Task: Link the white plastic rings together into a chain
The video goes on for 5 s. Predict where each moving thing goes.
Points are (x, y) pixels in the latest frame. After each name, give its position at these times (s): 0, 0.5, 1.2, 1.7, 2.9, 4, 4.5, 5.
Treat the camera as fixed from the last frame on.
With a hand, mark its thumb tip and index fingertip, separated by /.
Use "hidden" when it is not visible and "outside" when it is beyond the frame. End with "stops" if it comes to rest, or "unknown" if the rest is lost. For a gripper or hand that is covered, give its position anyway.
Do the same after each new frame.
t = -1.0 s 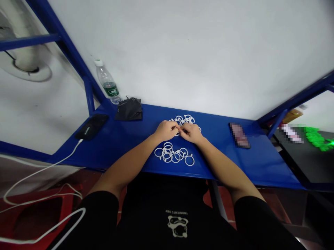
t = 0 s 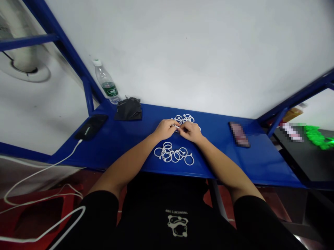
white plastic ring: (166, 153) (166, 153) (166, 153) (166, 153) (166, 153) (166, 153) (166, 150) (176, 131)
left hand: (174, 126)/(180, 127) (173, 137)/(171, 134) (172, 123)/(175, 117) (176, 124)/(174, 126) (178, 129)/(176, 131) (177, 137)/(174, 137) (169, 144)/(168, 142) (173, 128)/(175, 128)
right hand: (178, 129)/(180, 130) (188, 118)/(189, 116) (177, 131)/(176, 123) (181, 127)/(178, 126) (186, 128)/(181, 129) (185, 129)/(179, 130) (186, 127)/(179, 124) (186, 124)/(180, 123)

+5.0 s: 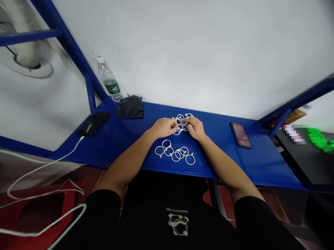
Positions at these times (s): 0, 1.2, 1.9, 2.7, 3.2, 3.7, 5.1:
white plastic ring: (166, 144) (166, 144) (166, 144) (166, 144) (168, 141) (176, 119) (188, 125)
left hand: (174, 127)/(177, 127) (179, 124)/(179, 124) (181, 128)/(179, 127) (183, 129)/(180, 131) (169, 143)/(172, 135) (173, 120)/(175, 118) (183, 129)/(180, 134)
right hand: (188, 123)/(181, 121) (183, 126)/(180, 126) (183, 126)/(182, 128) (186, 128)/(183, 131) (189, 119)/(187, 116) (184, 125)/(182, 119) (187, 130)/(185, 132)

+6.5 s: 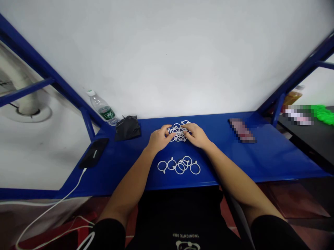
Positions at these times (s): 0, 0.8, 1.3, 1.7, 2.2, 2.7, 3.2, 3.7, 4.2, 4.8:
white plastic ring: (172, 165) (175, 139) (179, 143) (180, 143) hidden hidden hidden hidden hidden hidden
white plastic ring: (162, 166) (162, 166) (162, 166) (162, 166) (162, 166) (175, 147) (176, 147) (179, 141) (179, 138) (177, 138)
left hand: (173, 133)/(171, 127) (173, 136)/(173, 137) (178, 138)/(177, 140) (178, 139)/(176, 143) (173, 137)/(170, 135) (171, 151)/(170, 147) (174, 144)/(174, 146) (175, 138)/(179, 136) (178, 138)/(179, 134) (174, 137)/(177, 136)
right hand: (184, 132)/(180, 128) (184, 132)/(180, 130) (181, 138)/(179, 139) (183, 141)/(179, 140) (187, 131)/(182, 127) (186, 130)/(183, 129) (178, 141)/(177, 139) (180, 139)/(180, 140) (181, 137)/(181, 138) (178, 139)/(179, 140)

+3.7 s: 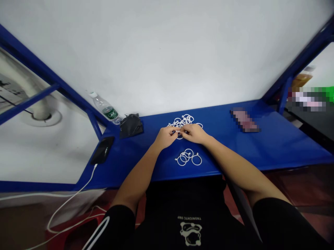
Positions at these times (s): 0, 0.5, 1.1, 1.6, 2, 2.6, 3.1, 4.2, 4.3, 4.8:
white plastic ring: (184, 157) (184, 157) (184, 157) (184, 157) (184, 157) (184, 146) (180, 133) (181, 131) (181, 132) (184, 133)
white plastic ring: (188, 153) (188, 153) (188, 153) (188, 153) (188, 153) (186, 144) hidden hidden hidden hidden
left hand: (176, 133)/(180, 130) (179, 132)/(180, 128) (175, 132)/(178, 130) (174, 130)/(179, 129) (184, 141)/(182, 138) (185, 143)/(184, 142) (178, 130)/(178, 129) (179, 130)/(180, 131) (179, 130)/(180, 131) (182, 134)/(181, 137)
right hand: (181, 133)/(181, 134) (181, 130)/(181, 132) (179, 133)/(180, 134) (180, 132)/(181, 133) (184, 122)/(186, 121) (181, 129)/(181, 130) (181, 128)/(177, 128) (183, 129)/(178, 128) (184, 129)/(177, 128) (186, 130)/(181, 133)

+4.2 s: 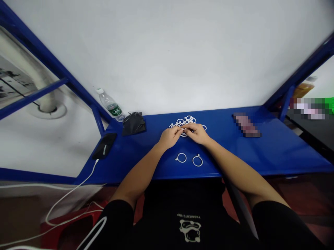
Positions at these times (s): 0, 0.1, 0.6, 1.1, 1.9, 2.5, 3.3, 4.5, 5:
white plastic ring: (182, 158) (182, 158) (182, 158) (182, 158) (182, 158) (182, 158) (183, 151) (182, 132) (184, 133)
left hand: (181, 131)/(182, 132) (181, 131)/(182, 132) (183, 135)/(182, 137) (180, 128)/(181, 125) (183, 132)/(185, 130) (181, 129)/(181, 124) (182, 150)/(185, 148) (180, 128)/(179, 129) (183, 131)/(182, 132)
right hand: (186, 130)/(180, 129) (187, 130)/(180, 129) (188, 131)/(183, 133) (188, 126)/(184, 123) (185, 131)/(181, 131) (187, 126)/(182, 121) (187, 126)/(184, 124) (185, 133)/(183, 134) (188, 132)/(186, 135)

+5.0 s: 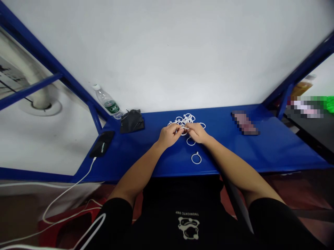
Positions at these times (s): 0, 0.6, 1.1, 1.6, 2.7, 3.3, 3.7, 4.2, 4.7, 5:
white plastic ring: (196, 158) (196, 158) (196, 158) (196, 158) (196, 158) (187, 141) (185, 135) (185, 136) hidden hidden
left hand: (182, 129)/(181, 130) (181, 128)/(180, 124) (189, 148)/(184, 145) (184, 143)/(184, 141) (196, 157)/(197, 145) (185, 138)/(185, 139) (182, 131)/(182, 133) (182, 134)/(184, 134) (180, 128)/(179, 128) (185, 142)/(180, 121)
right hand: (188, 130)/(185, 133) (186, 123)/(183, 119) (187, 122)/(185, 123) (186, 125)/(183, 126) (188, 122)/(185, 118) (187, 122)/(184, 123) (185, 130)/(184, 132) (186, 132)/(185, 134) (187, 124)/(184, 118) (183, 127)/(186, 115)

